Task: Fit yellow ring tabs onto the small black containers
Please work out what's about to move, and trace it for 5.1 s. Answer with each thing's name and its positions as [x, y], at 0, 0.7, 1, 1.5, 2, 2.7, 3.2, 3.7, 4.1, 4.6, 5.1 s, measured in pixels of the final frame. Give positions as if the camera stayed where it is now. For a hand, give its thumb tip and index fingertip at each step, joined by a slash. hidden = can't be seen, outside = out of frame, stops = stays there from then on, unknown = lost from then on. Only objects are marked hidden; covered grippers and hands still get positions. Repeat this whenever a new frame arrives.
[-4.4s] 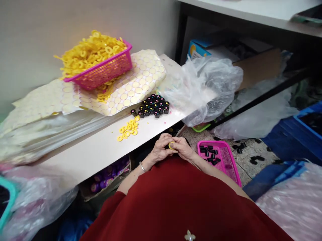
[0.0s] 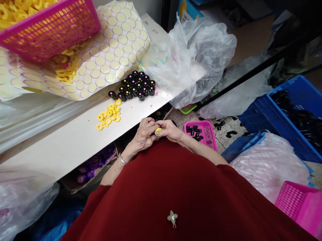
yellow ring tab: [158, 130] [160, 130] [159, 128] [160, 130] [157, 126] [153, 116] [148, 115] [147, 113] [154, 113] [164, 117] [168, 122]
small black container: hidden hidden hidden hidden [152, 129] [152, 118] [145, 119] [142, 118] [149, 116] [162, 119] [161, 121]
left hand: [161, 134]/[160, 134] [162, 134]/[163, 131] [162, 132]/[162, 126] [164, 131]/[163, 127] [162, 130]/[157, 124] [154, 118]/[154, 113] [149, 118]/[149, 113] [149, 115]/[148, 110] [156, 115]/[155, 110] [166, 119]/[165, 112] [168, 123]/[169, 117]
right hand: [155, 134]/[153, 128] [156, 134]/[156, 128] [156, 134]/[154, 125] [160, 131]/[156, 126] [158, 131]/[158, 119] [153, 121]/[149, 117] [149, 120]/[146, 117] [148, 118]/[144, 116] [153, 119]/[153, 114] [162, 125]/[163, 109] [164, 131]/[161, 113]

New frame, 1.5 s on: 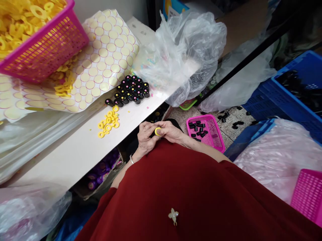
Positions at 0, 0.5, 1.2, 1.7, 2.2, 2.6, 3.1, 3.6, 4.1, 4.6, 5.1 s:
yellow ring tab: [157, 131] [154, 127] [148, 119] [143, 118] [142, 117] [148, 115] [158, 118] [163, 122] [163, 124] [161, 123] [154, 118]
small black container: hidden [150, 131] [147, 121] [140, 123] [138, 121] [144, 119] [156, 120] [157, 122] [157, 124] [157, 125] [154, 121]
left hand: [162, 132]/[160, 127] [159, 131]/[155, 125] [150, 120]/[149, 115] [145, 120]/[144, 116] [144, 118]/[142, 113] [150, 117]/[149, 112] [160, 120]/[159, 113] [163, 123]/[164, 117] [163, 126]/[164, 121] [159, 129]/[155, 119] [120, 115]/[121, 113]
right hand: [157, 132]/[154, 127] [155, 133]/[154, 120] [147, 124]/[143, 120] [144, 123]/[141, 121] [143, 122]/[138, 120] [147, 122]/[147, 116] [156, 127]/[156, 110] [160, 132]/[155, 114] [158, 132]/[157, 120] [157, 126]/[157, 120] [156, 116]/[158, 112]

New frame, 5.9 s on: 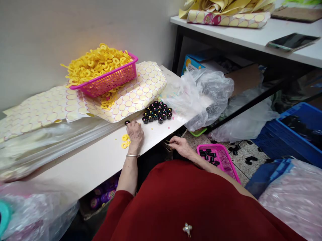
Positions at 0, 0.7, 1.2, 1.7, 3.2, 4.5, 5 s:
yellow ring tab: [167, 143] [178, 139] [267, 220] [290, 237] [161, 127] [164, 128] [165, 129]
small black container: [127, 123] [128, 123] [131, 121] [133, 119] [159, 130] [162, 131] [164, 132]
left hand: [139, 125]/[141, 127] [133, 123]/[124, 121] unknown
right hand: [169, 145]/[171, 145] [176, 138]/[176, 136] [270, 221]/[265, 218] outside/[291, 232] [164, 129]/[161, 129] [164, 124]/[161, 124] [165, 123]/[164, 125]

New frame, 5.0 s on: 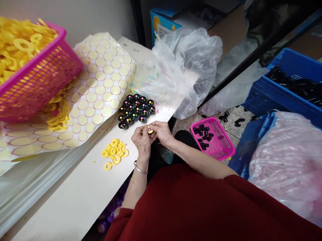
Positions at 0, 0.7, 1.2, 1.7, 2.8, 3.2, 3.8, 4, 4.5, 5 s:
yellow ring tab: [150, 131] [150, 129] [147, 131] [162, 136] [177, 148] [186, 154] [175, 147] [167, 137] [164, 134] hidden
small black container: [151, 133] [150, 132] [148, 134] [161, 139] [177, 151] [176, 150] [175, 149] [166, 140] [164, 137] hidden
left hand: [147, 124]/[148, 126] [147, 122]/[147, 126] [144, 122]/[139, 121] [162, 134]/[149, 125] [185, 157]/[182, 143] [191, 162]/[188, 149] [179, 154]/[175, 140] [143, 138]/[139, 134] [118, 141]/[116, 145] [133, 142]/[129, 139]
right hand: [148, 124]/[148, 126] [148, 122]/[147, 127] [147, 123]/[147, 127] [157, 145]/[160, 133] [180, 132]/[176, 141] [189, 163]/[179, 152] [173, 151]/[169, 142] [163, 140]/[163, 133] [163, 132]/[164, 131] [139, 145]/[138, 141]

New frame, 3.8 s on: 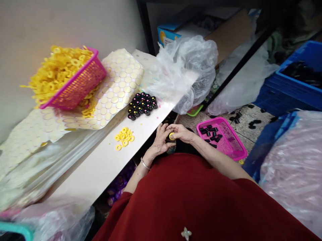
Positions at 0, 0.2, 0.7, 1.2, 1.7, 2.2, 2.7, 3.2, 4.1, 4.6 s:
yellow ring tab: [172, 136] [168, 130] [166, 127] hidden hidden hidden hidden hidden hidden hidden
small black container: [172, 138] [167, 132] [165, 130] hidden hidden hidden hidden hidden hidden hidden
yellow ring tab: hidden hidden hidden [140, 131] [153, 126] [155, 121] hidden hidden hidden hidden
small black container: [131, 116] [131, 116] [131, 116] [131, 116] [131, 117] [129, 120] [147, 130] stops
left hand: [176, 143]/[173, 131] [146, 127]/[143, 124] [127, 130]/[125, 133] [137, 129]/[135, 127] [138, 121]/[134, 119] [132, 121]/[129, 118] [151, 131]/[147, 128] stops
right hand: [169, 137]/[167, 132] [164, 132]/[165, 126] [165, 126]/[166, 125] [141, 129]/[141, 128] [152, 122]/[153, 122] [156, 120]/[155, 120] [150, 128]/[149, 129] [146, 129]/[147, 128] [146, 131]/[145, 133] [145, 128]/[146, 132]

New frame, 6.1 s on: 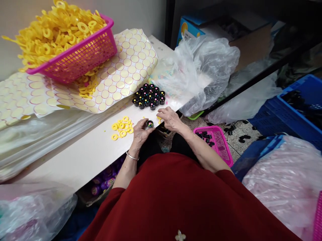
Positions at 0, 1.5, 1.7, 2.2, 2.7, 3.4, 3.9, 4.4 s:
yellow ring tab: [159, 118] hidden hidden hidden [160, 117] [154, 118] [151, 121] [152, 120]
left hand: [154, 127]/[148, 119] [152, 125]/[152, 120] [153, 124]/[152, 120] [150, 122]/[151, 118] [152, 122]/[152, 119] [147, 119]/[150, 119] stops
right hand: [163, 119]/[156, 117] [150, 120]/[150, 122] [151, 120]/[150, 122] [151, 120]/[150, 120] [161, 114]/[158, 114] [156, 119]/[154, 116] [151, 121]/[150, 122] [151, 122]/[149, 121]

